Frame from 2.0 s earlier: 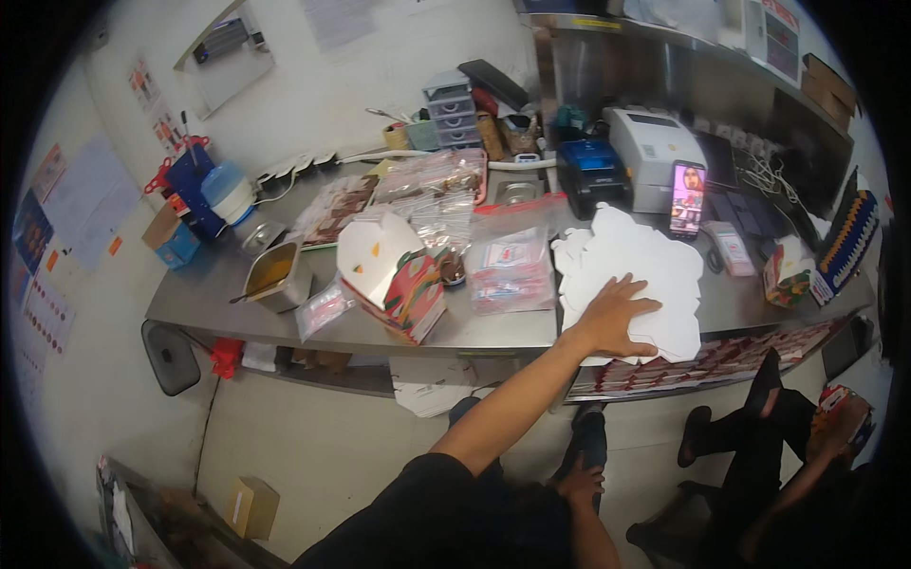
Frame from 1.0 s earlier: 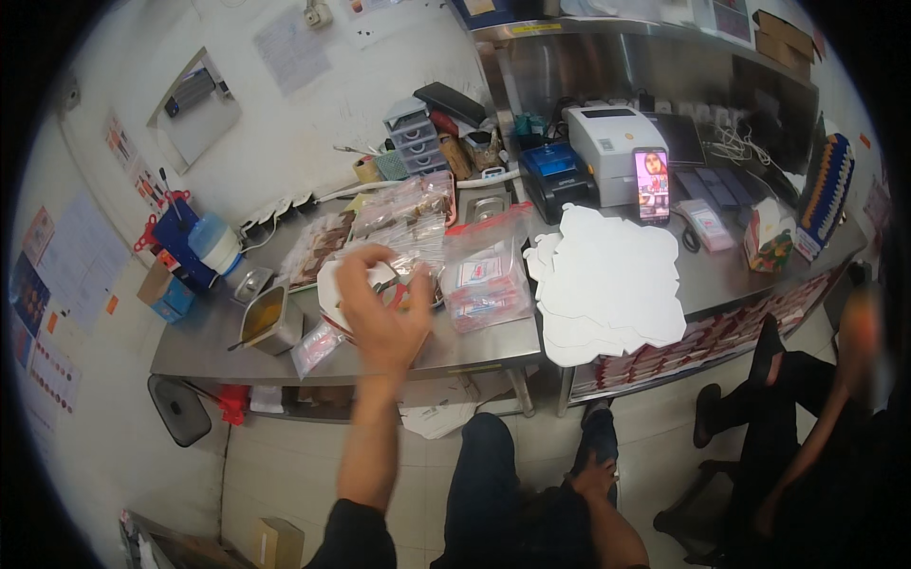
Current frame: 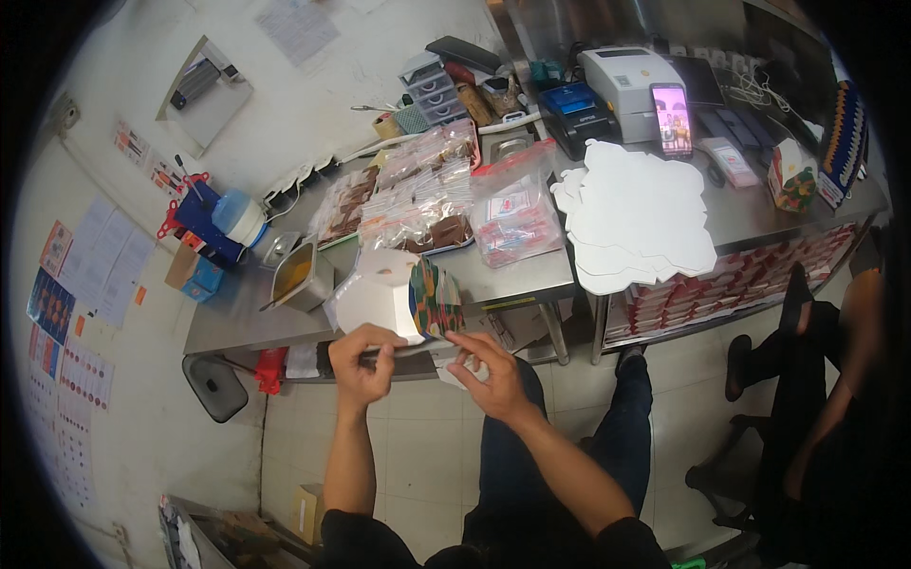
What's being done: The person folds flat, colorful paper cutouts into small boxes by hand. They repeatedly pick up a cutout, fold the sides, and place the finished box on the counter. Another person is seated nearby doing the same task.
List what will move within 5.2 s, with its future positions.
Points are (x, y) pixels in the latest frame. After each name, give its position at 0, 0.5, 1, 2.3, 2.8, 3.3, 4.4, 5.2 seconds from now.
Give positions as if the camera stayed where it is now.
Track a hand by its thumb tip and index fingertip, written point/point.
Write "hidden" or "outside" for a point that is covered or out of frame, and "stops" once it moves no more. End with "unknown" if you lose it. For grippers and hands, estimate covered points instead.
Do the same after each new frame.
colorful folded paper box: (438, 302) (566, 411) (589, 439) (583, 432) (581, 429) (584, 428) stops
colorful folded paper box: (394, 299) (510, 440) (538, 455) (548, 466) (544, 464) (546, 458) (551, 451) (558, 441)
left hand: (390, 342)/(393, 345) (499, 466)/(509, 433) (539, 468)/(547, 454) (552, 478)/(561, 465) (548, 469)/(557, 460) (544, 465)/(552, 456) (553, 455)/(562, 451) (563, 473)/(563, 473)
right hand: (456, 365)/(451, 345) (547, 468)/(540, 458) (571, 479)/(569, 463) (577, 472)/(580, 469) (578, 471)/(576, 466) (580, 471)/(582, 462) (580, 470)/(584, 462) (582, 466)/(588, 453)

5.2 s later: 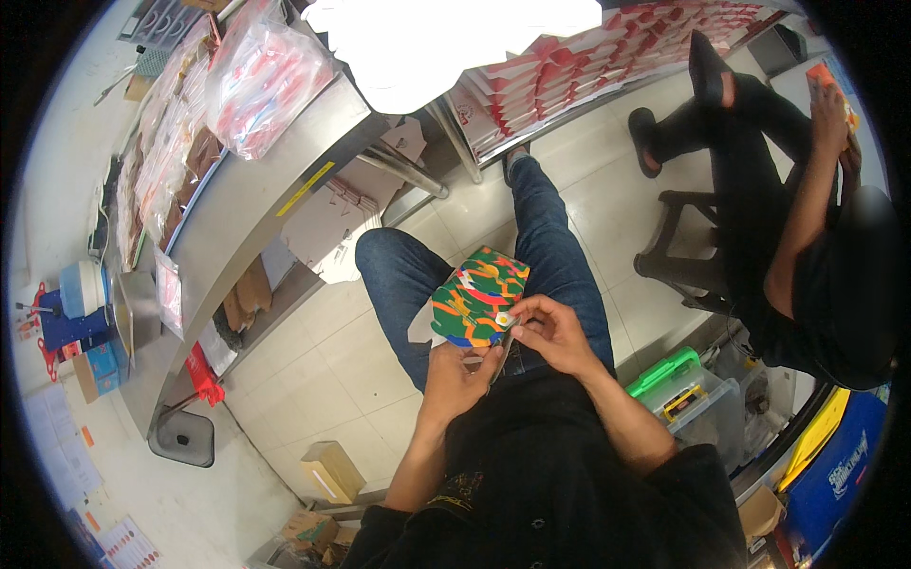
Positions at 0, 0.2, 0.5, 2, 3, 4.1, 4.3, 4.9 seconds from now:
colorful folded paper box: (492, 276) (494, 276) (493, 274) (491, 279) (494, 278) (490, 192) stops
colorful folded paper box: (468, 316) (466, 317) (461, 333) (459, 358) (447, 363) (418, 394) (427, 378) (531, 264)
left hand: (496, 352)/(496, 350) (492, 355)/(492, 358) (485, 368)/(487, 361) (479, 389)/(474, 359) (455, 372)/(421, 352) (417, 427)/(411, 358) (414, 395)/(401, 349) (191, 320)/(158, 309)
right hand: (513, 333)/(513, 314) (512, 331)/(511, 314) (510, 343)/(507, 322) (494, 361)/(506, 355) (488, 375)/(498, 369) (475, 435)/(449, 342) (469, 426)/(468, 334) (549, 343)/(599, 230)

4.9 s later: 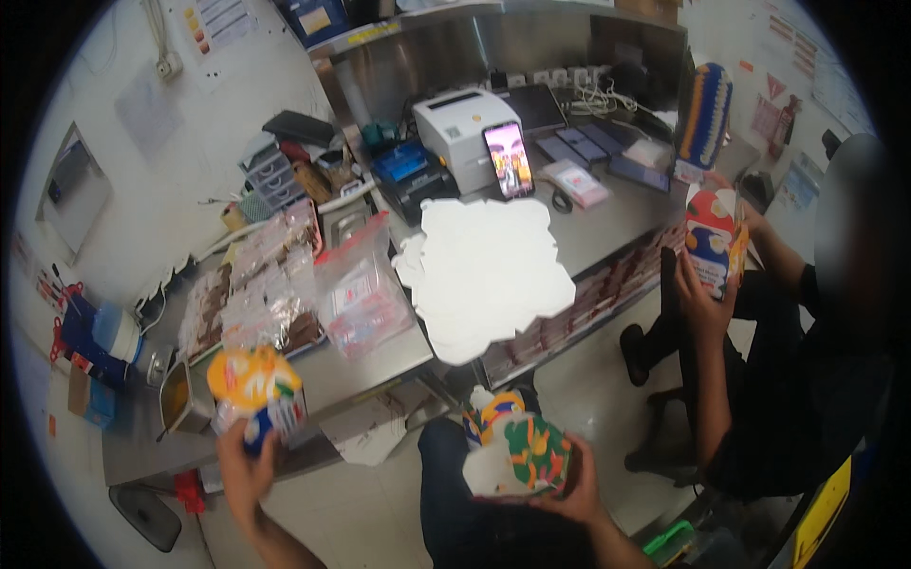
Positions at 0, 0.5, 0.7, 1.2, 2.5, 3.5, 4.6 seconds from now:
colorful folded paper box: (498, 408) (498, 408) (498, 408) (498, 408) (498, 408) (513, 427) (498, 472)
colorful folded paper box: (521, 457) (495, 474) (484, 463) (474, 475) (528, 477) (560, 489) (552, 467)
colorful folded paper box: (256, 394) (279, 381) stops
left hand: (271, 441)/(245, 421) (484, 487)/(492, 479) (472, 478)/(478, 466) (471, 482)/(472, 468) (498, 498)/(472, 465) (525, 456)/(491, 429) (472, 489)/(492, 466)
right hand: (531, 505)/(567, 434) (521, 503)/(528, 454) (510, 500)/(516, 486) (500, 490)/(512, 496) (528, 501)/(568, 445) (563, 515)/(583, 473) (545, 500)/(545, 488)

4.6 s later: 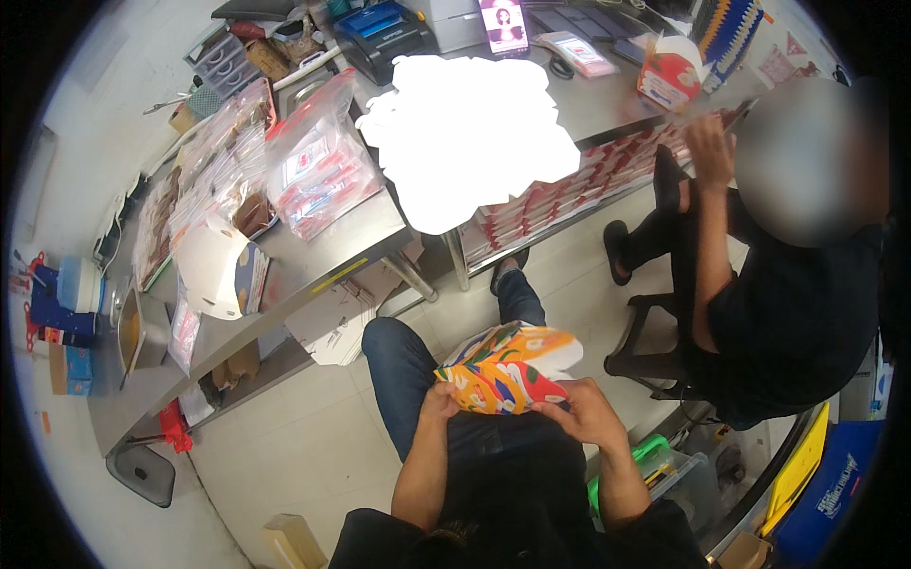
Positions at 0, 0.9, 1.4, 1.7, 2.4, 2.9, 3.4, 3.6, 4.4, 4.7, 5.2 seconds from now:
colorful folded paper box: (487, 376) (480, 390) (481, 395) (472, 388) (490, 362) (475, 375) (473, 369) (476, 372) (484, 392) (477, 377) (230, 332)
colorful folded paper box: (544, 367) (527, 384) (527, 377) (523, 362) (534, 339) (526, 324) (520, 355) hidden hidden hidden hidden
colorful folded paper box: (223, 270) (223, 270) (223, 270) (223, 270) (223, 270) (292, 279) (587, 348) (543, 363) (544, 390) (532, 368) (176, 266)
left hand: (449, 389)/(469, 362) (450, 392)/(470, 369) (457, 394)/(475, 370) (432, 380)/(460, 366) (465, 350)/(489, 344) (447, 354)/(474, 346) (439, 356)/(469, 345) (443, 355)/(470, 347) (461, 374)/(481, 369) (449, 365)/(466, 359) (250, 359)/(216, 337)
right hand: (537, 408)/(536, 392) (486, 418)/(480, 383) (489, 420)/(475, 386) (487, 409)/(480, 352) (464, 370)/(451, 320) (328, 334)/(309, 324) (601, 391)/(598, 389) (567, 407)/(552, 400) (507, 425)/(494, 390) (492, 404)/(475, 367) (513, 348)/(517, 334)

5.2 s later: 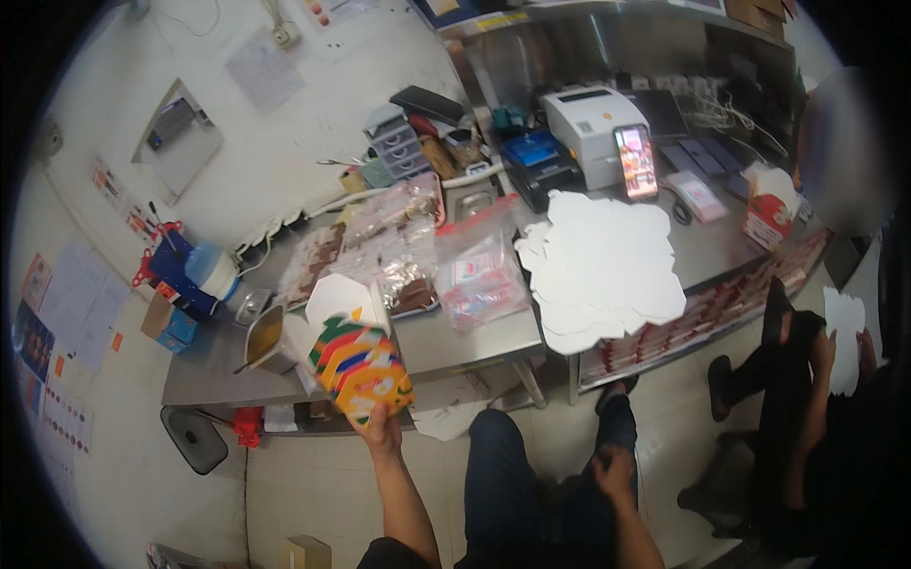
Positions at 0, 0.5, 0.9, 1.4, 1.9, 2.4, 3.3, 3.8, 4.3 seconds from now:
colorful folded paper box: (370, 381) (388, 337) stops
left hand: (379, 407)/(350, 380) (424, 349)/(363, 366) (614, 324)/(596, 288) (648, 318)/(621, 262) (648, 308)/(621, 263) (632, 293)/(623, 265) (633, 301)/(637, 273) stops
right hand: (599, 462)/(606, 450) (587, 461)/(590, 457) (587, 452)/(591, 448) stops

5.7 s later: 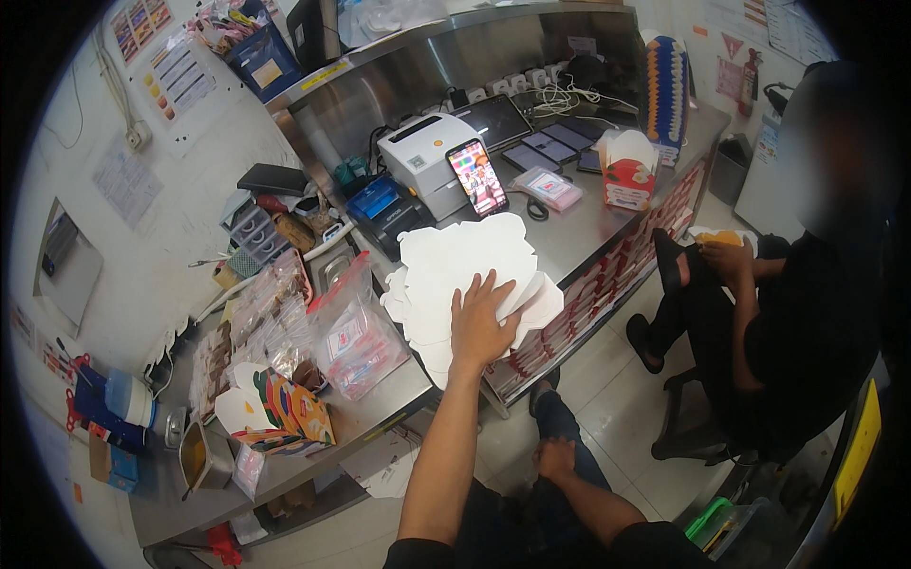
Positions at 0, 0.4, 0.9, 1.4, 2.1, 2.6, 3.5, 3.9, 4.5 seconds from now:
flat paper box cutout: (467, 280) (468, 280) (465, 282) (485, 242) (463, 468) (387, 526) outside (480, 550) hidden
flat paper box cutout: hidden hidden hidden hidden (484, 470) (509, 470) (478, 297) stops
left hand: (516, 313)/(511, 283) (517, 313)/(511, 282) (515, 314)/(510, 283) (462, 301)/(459, 282) (413, 497)/(423, 480) (392, 531)/(393, 524) outside (447, 511)/(464, 521) (454, 476)/(463, 486)
right hand: (537, 455)/(541, 451) (537, 455)/(541, 451) (537, 456)/(542, 450) (539, 446)/(542, 443) (526, 485)/(495, 480) (565, 507)/(565, 480) (541, 387)/(528, 386) (507, 533)/(504, 527) (494, 528)/(491, 526)

